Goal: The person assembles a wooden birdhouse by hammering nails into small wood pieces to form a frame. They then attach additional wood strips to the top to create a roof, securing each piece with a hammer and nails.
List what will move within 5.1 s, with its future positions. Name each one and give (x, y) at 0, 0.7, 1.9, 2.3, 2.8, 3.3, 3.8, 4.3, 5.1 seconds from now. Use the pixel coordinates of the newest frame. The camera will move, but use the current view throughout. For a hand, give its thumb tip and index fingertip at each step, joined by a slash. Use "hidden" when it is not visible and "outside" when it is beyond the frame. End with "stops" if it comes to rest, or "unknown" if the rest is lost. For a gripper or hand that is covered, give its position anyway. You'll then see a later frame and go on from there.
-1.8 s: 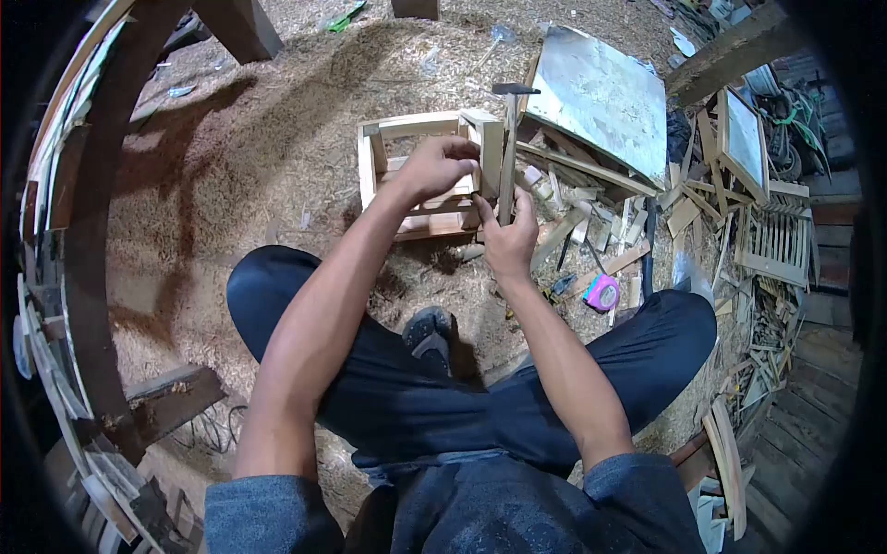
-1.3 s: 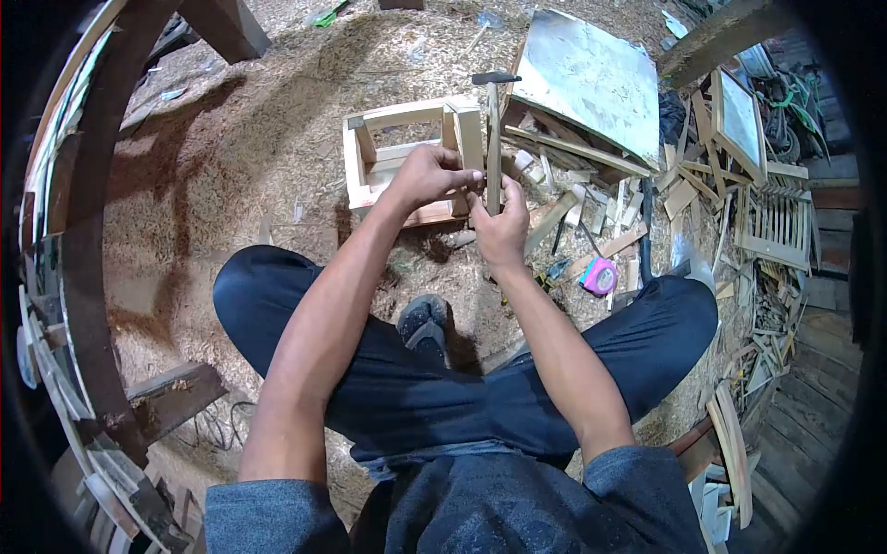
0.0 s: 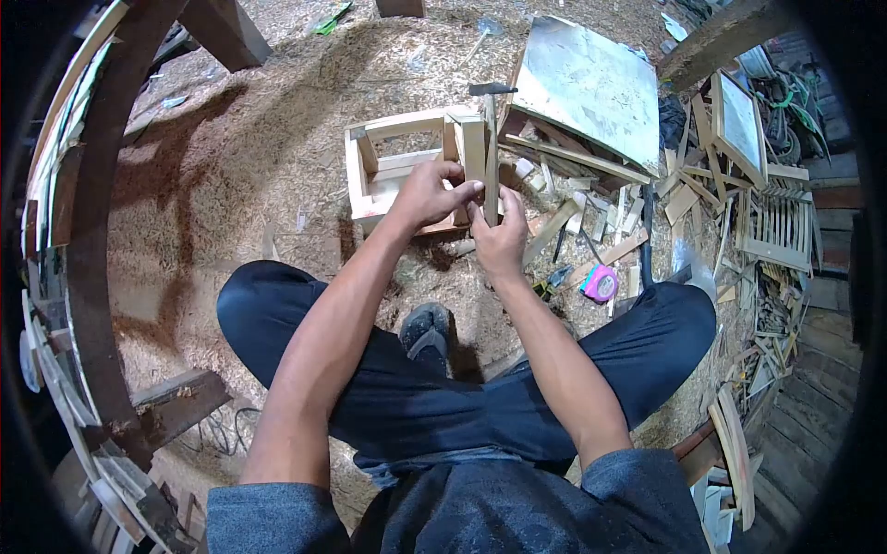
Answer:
wooden-handled hammer: (492, 150) (507, 147) (508, 167) (522, 162) (506, 177) (522, 187) (513, 235) (496, 260) (509, 262)
left hand: (477, 187)/(470, 183) (474, 195)/(466, 188) (469, 207)/(464, 195) (474, 203)/(470, 191) (474, 204)/(469, 207) (475, 204)/(464, 208) (478, 199)/(467, 199) (475, 201)/(470, 193) (474, 198)/(470, 191)
right hand: (471, 204)/(492, 187) (491, 198)/(496, 189) (490, 199)/(496, 192) (507, 199)/(516, 196) (484, 196)/(495, 186) (496, 228)/(507, 221) (492, 287)/(504, 278) (487, 320)/(497, 300) (495, 318)/(504, 301)

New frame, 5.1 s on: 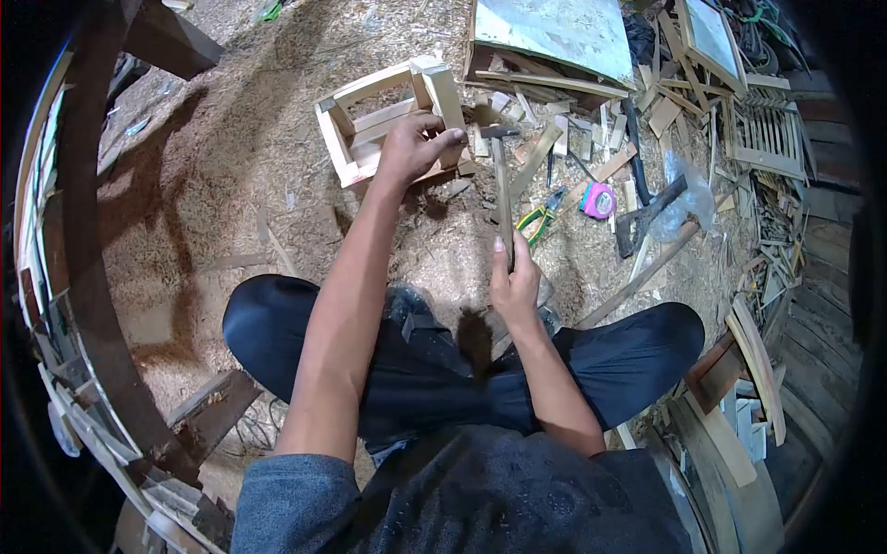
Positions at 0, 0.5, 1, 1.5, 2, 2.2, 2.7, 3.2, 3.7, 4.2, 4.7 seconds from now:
wooden-handled hammer: (503, 188) (495, 190) (492, 191) (489, 196) (493, 194) (488, 194) (486, 196) (496, 194) (500, 192) (500, 192) (485, 195)

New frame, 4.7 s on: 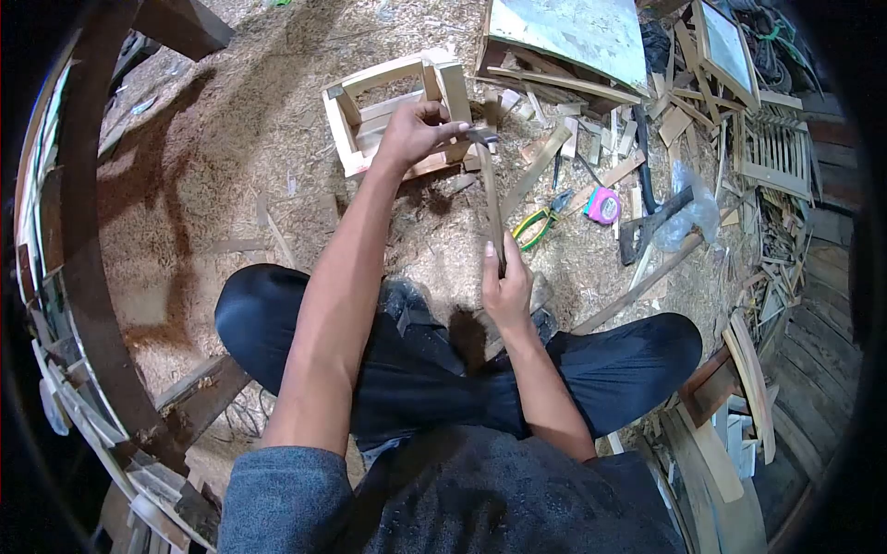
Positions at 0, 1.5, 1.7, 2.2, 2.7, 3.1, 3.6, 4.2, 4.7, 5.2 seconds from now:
wooden-handled hammer: (491, 193) (497, 192) (497, 191) (497, 190) (494, 190) (492, 189) (497, 188) (495, 189) (512, 192) (494, 189)
left hand: (465, 129)/(454, 130) (462, 119)/(459, 117) stops

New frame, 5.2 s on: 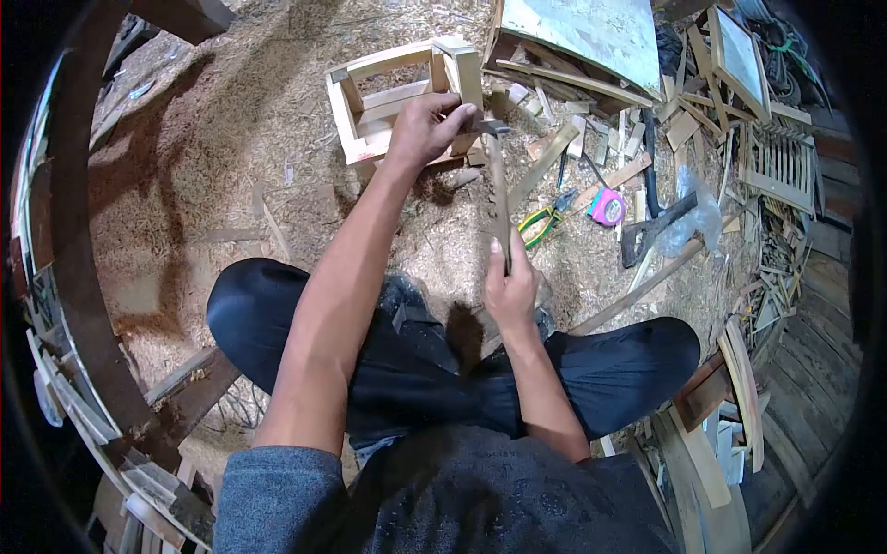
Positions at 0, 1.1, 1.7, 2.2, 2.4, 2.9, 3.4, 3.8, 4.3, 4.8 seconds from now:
wooden-handled hammer: (500, 187) (513, 182) (503, 186) (516, 186) (509, 186) (512, 183) (512, 182) (509, 183) (528, 191) (523, 186)

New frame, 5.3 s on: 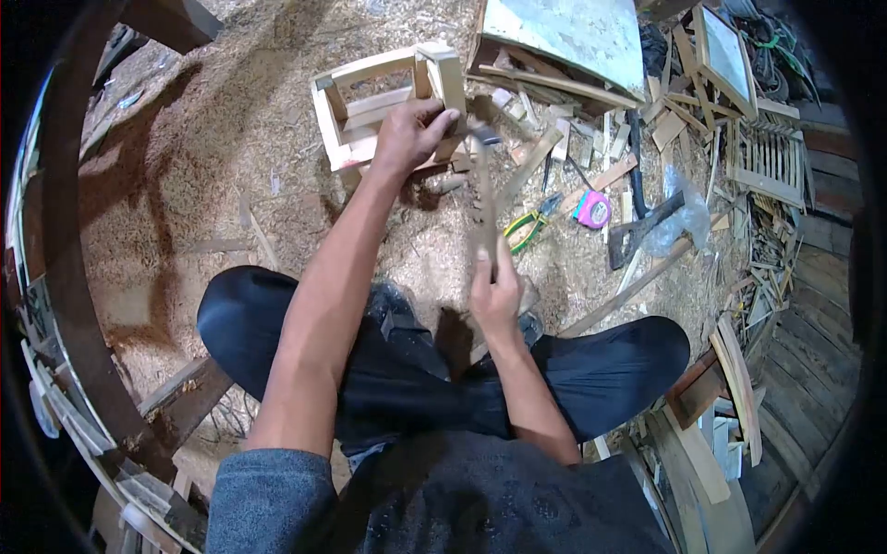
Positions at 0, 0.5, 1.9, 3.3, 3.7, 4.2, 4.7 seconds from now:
wooden-handled hammer: (486, 194) (479, 199) (509, 68) (749, 14) (703, 7) (749, 32) hidden
wooden birdhouse frame: (388, 107) (388, 108) (385, 109) outside outside (632, 2) (636, 1)
left hand: (453, 114)/(448, 107) (451, 118)/(448, 113) (389, 71)/(398, 81) outside/(690, 3) outside outside outside
right hand: (484, 247)/(499, 223) (480, 252)/(491, 229) (480, 118)/(487, 106) (722, 3)/(715, 7) (680, 6)/(673, 8) (730, 44)/(732, 46) outside

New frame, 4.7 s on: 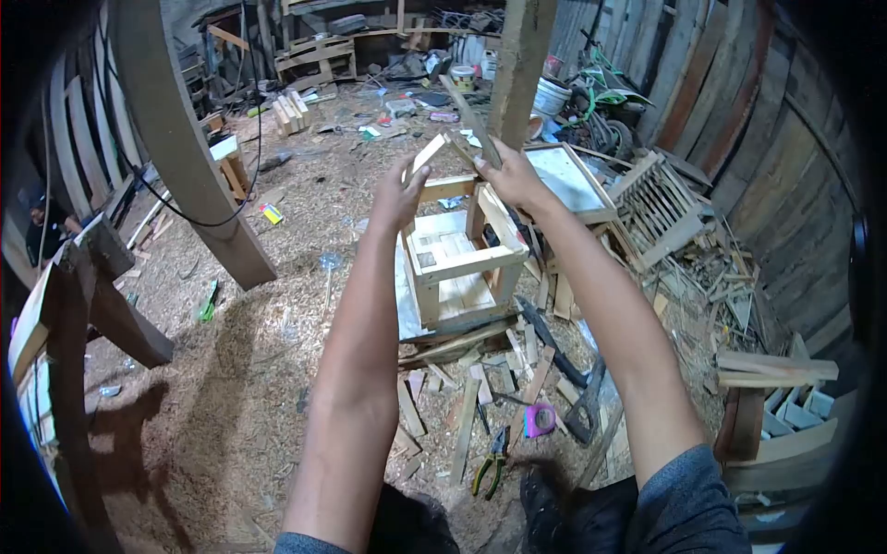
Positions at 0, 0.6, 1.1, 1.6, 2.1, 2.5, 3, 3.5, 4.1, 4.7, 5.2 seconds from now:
wooden-handled hammer: (474, 125) (464, 122) (459, 119) (478, 120) (516, 170) (523, 190) (528, 163) (522, 147) (519, 150) (500, 188) (493, 182)
wooden birdhouse frame: (460, 241) (453, 238) (451, 235) (451, 234) (451, 238) (451, 238) (444, 215) (438, 195) (433, 197) (426, 234) (427, 233)
left hand: (430, 167)/(417, 158) (427, 169)/(417, 160) (425, 166)/(415, 159) (415, 160)/(390, 149) (364, 199)/(375, 223) (376, 193)/(390, 225) (388, 165)/(414, 170) (389, 172)/(390, 176) (364, 149)/(397, 165) (351, 194)/(369, 215) (380, 194)/(388, 202)
right hand: (474, 157)/(475, 135) (468, 158)/(465, 145) (466, 160)/(462, 145) (474, 162)/(470, 141) (500, 189)/(495, 189) (506, 205)/(506, 208) (502, 174)/(498, 181) (495, 158)/(491, 150) (492, 166)/(492, 157) (482, 202)/(478, 204) (474, 194)/(471, 200)

